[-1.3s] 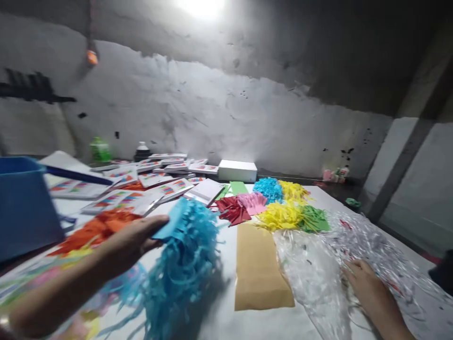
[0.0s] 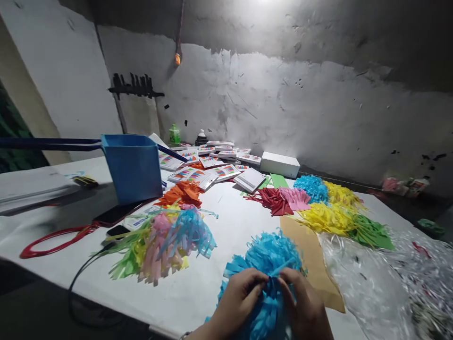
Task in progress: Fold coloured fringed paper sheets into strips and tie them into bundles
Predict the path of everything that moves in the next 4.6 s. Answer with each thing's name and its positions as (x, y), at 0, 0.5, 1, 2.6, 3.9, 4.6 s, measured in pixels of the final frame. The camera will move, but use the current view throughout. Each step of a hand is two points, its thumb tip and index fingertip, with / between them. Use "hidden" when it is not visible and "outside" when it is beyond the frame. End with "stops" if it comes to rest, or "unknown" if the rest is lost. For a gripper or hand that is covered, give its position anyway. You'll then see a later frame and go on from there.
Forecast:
stack of blue fringed paper sheets: (269, 274) (263, 273) (265, 264) (225, 189) stops
blue fringed paper sheet: hidden hidden hidden (291, 280) (302, 324) (276, 312)
left hand: (265, 284)/(272, 288) (270, 282)/(273, 286) (266, 281)/(274, 280) (288, 272)/(295, 277) (306, 286)/(321, 336) (238, 299)/(247, 285)

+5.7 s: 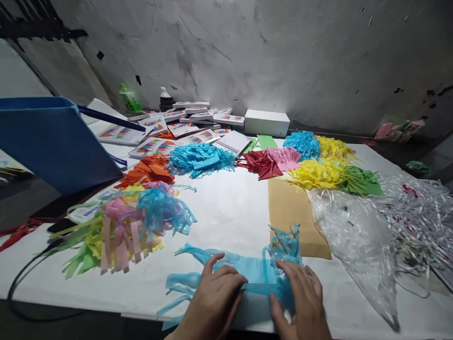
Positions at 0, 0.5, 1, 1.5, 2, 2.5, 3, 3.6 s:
blue fringed paper sheet: (251, 280) (251, 284) (253, 287) (257, 287) (254, 283) (255, 307) (255, 297) (255, 320)
left hand: (235, 286)/(248, 286) (230, 296)/(244, 305) (231, 300)/(245, 300) (239, 265)/(239, 277) (241, 273)/(247, 266) (240, 316)/(248, 326) (239, 281)/(243, 287) (238, 304)/(237, 320)
right hand: (276, 291)/(276, 267) (362, 298)/(359, 272) (279, 300)/(268, 288) (276, 278)/(275, 266) (255, 322)/(258, 295) (272, 323)/(262, 323) (273, 293)/(264, 284) (277, 320)/(269, 328)

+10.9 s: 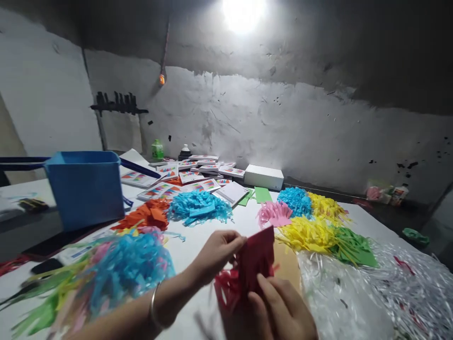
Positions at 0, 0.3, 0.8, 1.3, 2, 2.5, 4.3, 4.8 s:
stack of red fringed paper sheets: (251, 269) (243, 318) (241, 326) (242, 327) (243, 326) (242, 326) (247, 207) (247, 207)
left hand: (248, 234)/(243, 253) (223, 309)/(226, 316) outside/(220, 325) (217, 333)/(221, 328) (218, 334)/(221, 336) (210, 324)/(221, 319) (282, 280)/(283, 253) outside/(267, 320)
right hand: (246, 297)/(246, 274) (235, 319)/(229, 309) (217, 330)/outside outside/(213, 336) (222, 336)/outside (234, 320)/(223, 316) unknown

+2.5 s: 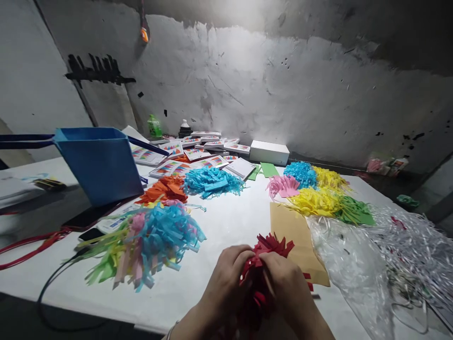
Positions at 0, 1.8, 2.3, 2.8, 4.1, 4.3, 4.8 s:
stack of red fringed paper sheets: (262, 269) (258, 180) stops
red fringed paper sheet: hidden hidden (300, 282) (309, 294) (257, 315) (258, 304) (263, 304)
left hand: (247, 266)/(255, 262) (301, 235)/(301, 215) (298, 294)/(297, 260) outside outside outside (261, 329)/outside

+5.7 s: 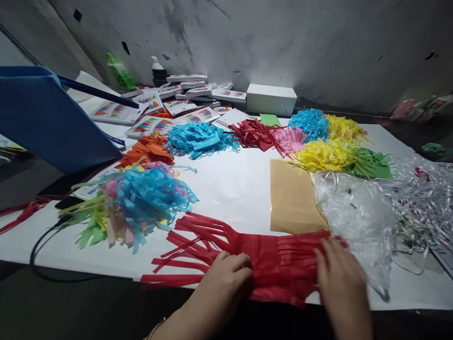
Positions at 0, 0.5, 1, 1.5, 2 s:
red fringed paper sheet: (260, 265) (256, 263) stops
left hand: (245, 276)/(252, 285) (237, 255)/(239, 263) (235, 237)/(234, 245) (246, 250)/(248, 254) (235, 239)/(234, 247)
right hand: (315, 255)/(316, 241) (284, 263)/(274, 263) (267, 261)/(259, 254) (268, 266)/(258, 258) (275, 242)/(273, 253)

